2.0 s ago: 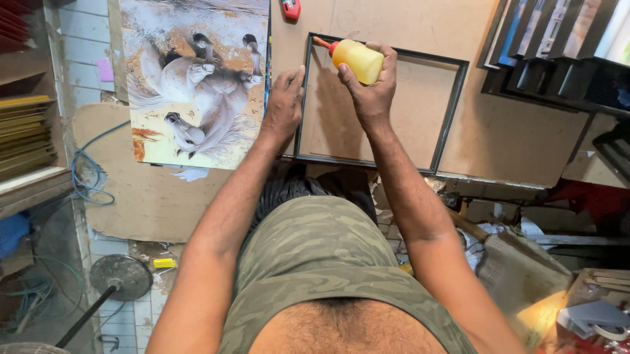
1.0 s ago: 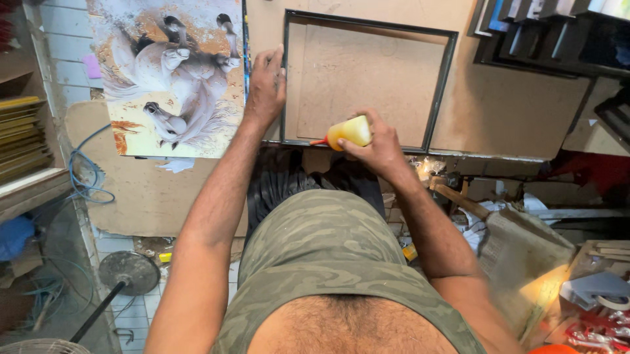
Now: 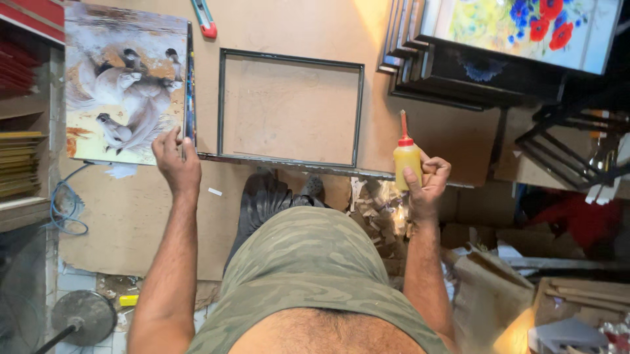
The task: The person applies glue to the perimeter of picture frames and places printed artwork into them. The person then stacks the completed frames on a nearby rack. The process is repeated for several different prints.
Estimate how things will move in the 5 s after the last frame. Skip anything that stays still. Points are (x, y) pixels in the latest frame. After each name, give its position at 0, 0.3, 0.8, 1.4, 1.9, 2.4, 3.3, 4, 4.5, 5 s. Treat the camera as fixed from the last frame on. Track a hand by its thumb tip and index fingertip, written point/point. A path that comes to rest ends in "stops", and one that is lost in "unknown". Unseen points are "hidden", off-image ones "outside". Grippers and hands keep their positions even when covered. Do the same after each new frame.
yellow glue bottle with red nozzle: (408, 163) (407, 147) (414, 149) stops
thin black picture frame: (289, 108) (289, 108) (289, 108) (289, 108) (289, 108) (289, 108) (289, 108) (293, 118) (295, 121) (298, 90)
white horse print: (128, 85) (128, 85) (130, 100) (135, 95) (119, 95) (186, 65) (292, 122) (293, 120) (297, 122) (300, 92)
left hand: (188, 138)/(179, 123) (117, 168)/(103, 157) (92, 160)/(70, 145) (105, 165)/(91, 155) (60, 142)/(75, 138) (124, 142)/(137, 105) (227, 147)/(220, 121) (223, 163)/(219, 150) (235, 155)/(224, 146) (232, 117)/(223, 102)
right hand: (407, 170)/(429, 159) (398, 153)/(422, 131) (344, 174)/(351, 167) (191, 187)/(202, 170) (178, 173)/(196, 168) (262, 160)/(290, 137) (354, 151)/(363, 130) (353, 172)/(360, 161) (357, 169)/(366, 157) (316, 159)/(324, 157)

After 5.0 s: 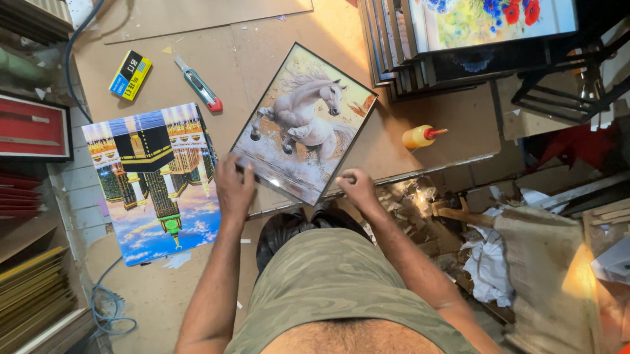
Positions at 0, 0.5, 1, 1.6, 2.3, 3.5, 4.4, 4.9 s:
thin black picture frame: (301, 124) (292, 137) (290, 140) outside (482, 9) stops
white horse print: (301, 124) (294, 136) (296, 140) outside (483, 9) stops
thin black picture frame: hidden hidden hidden hidden hidden outside (303, 139) (306, 146)
left hand: (251, 168)/(238, 157) (277, 205)/(262, 191) (255, 210)/(252, 196) (429, 76)/(414, 50) (397, 101)/(371, 87) (478, 126)/(478, 112) (246, 188)/(235, 175) (256, 190)/(239, 182)
right hand: (336, 177)/(341, 172) (343, 190)/(354, 165) (357, 173)/(351, 162) (565, 57)/(556, 40) (584, 45)/(614, 36) outside (380, 174)/(378, 165) (396, 143)/(427, 127)

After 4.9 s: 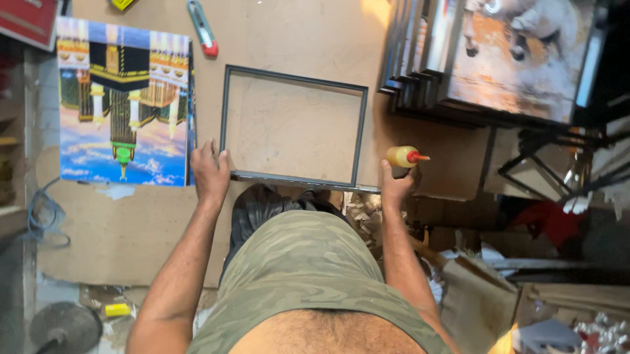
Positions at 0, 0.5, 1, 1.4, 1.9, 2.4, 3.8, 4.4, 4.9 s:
yellow glue bottle with red nozzle: (403, 156) (364, 162) (248, 92) (229, 82) (279, 88) (361, 103) (238, 90) (206, 161) (271, 175)
left hand: (227, 151)/(212, 137) (218, 150)/(204, 125) (215, 135)/(214, 106) (218, 136)/(218, 106) (217, 139)/(214, 105) (220, 135)/(214, 104) (216, 131)/(217, 102) (216, 135)/(222, 104) (221, 129)/(218, 101)
right hand: (382, 156)/(416, 151) (358, 167)/(377, 155) (240, 100)/(255, 77) (221, 91)/(234, 68) (273, 93)/(287, 76) (354, 108)/(369, 93) (235, 95)/(254, 80) (215, 173)/(218, 150) (273, 183)/(286, 163)

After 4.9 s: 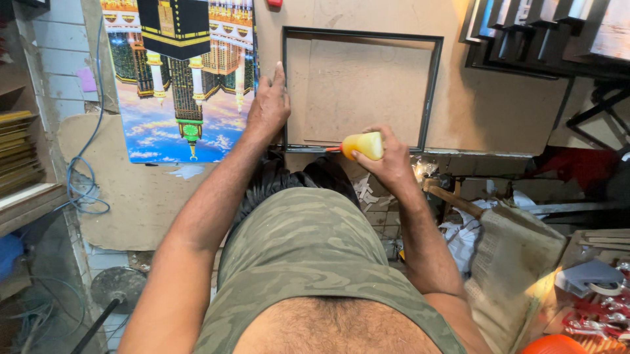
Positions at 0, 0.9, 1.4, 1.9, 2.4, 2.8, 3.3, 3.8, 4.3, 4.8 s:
yellow glue bottle with red nozzle: (362, 147) (503, 145) (471, 110) (476, 119) stops
left hand: (283, 93)/(278, 61) (271, 110)/(258, 95) (167, 149)/(142, 141) (142, 145)/(119, 132) (145, 148)/(134, 138) (135, 145)/(125, 139) (158, 145)/(144, 141) (156, 145)/(129, 132) (148, 141)/(129, 133) (144, 143)/(127, 136)
right hand: (355, 153)/(368, 131) (513, 150)/(520, 141) (465, 113)/(499, 95) (364, 149)/(370, 141) (249, 163)/(257, 146) (245, 163)/(254, 152) (242, 160)/(250, 147) (240, 163)/(254, 145) (241, 163)/(254, 148) (236, 167)/(253, 149)

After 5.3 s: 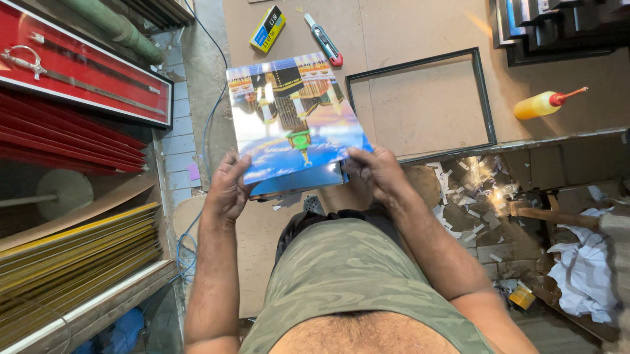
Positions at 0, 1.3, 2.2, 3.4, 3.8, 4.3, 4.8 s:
thin black picture frame: (421, 106) (421, 106) (417, 109) outside outside outside outside
Kaaba and green clock tower print with cloudy sky: (293, 118) (410, 112) (412, 112) outside outside outside outside
left hand: (246, 159)/(244, 160) (365, 144)/(356, 128) (362, 156)/(346, 143) (499, 51)/(487, 23) outside (449, 84)/(430, 88) (425, 110)/(410, 110)
right hand: (354, 149)/(348, 145) (480, 119)/(490, 93) (494, 129)/(502, 109) outside outside outside outside

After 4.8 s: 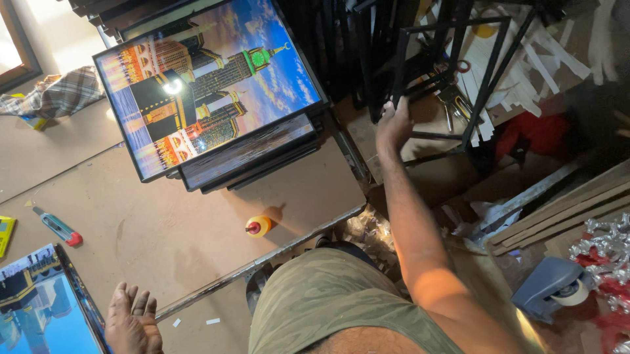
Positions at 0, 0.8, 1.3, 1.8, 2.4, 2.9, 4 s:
yellow glue bottle with red nozzle: (259, 226) (259, 226) (259, 226) (259, 226) (188, 250) (92, 255) (179, 206)
thin black picture frame: (448, 79) (351, 199) (95, 279) (148, 262) stops
left hand: (117, 294)/(123, 286) (166, 262)/(175, 229) (70, 338)/(63, 324) (124, 309)/(112, 303) (123, 290)/(102, 281) (121, 286)/(107, 269) (125, 286)/(106, 268)
right hand: (389, 101)/(392, 98) (284, 344)/(290, 328) (200, 293)/(208, 276) (241, 240)/(264, 222) (172, 261)/(187, 239) (82, 267)/(83, 247) (167, 211)/(168, 200)

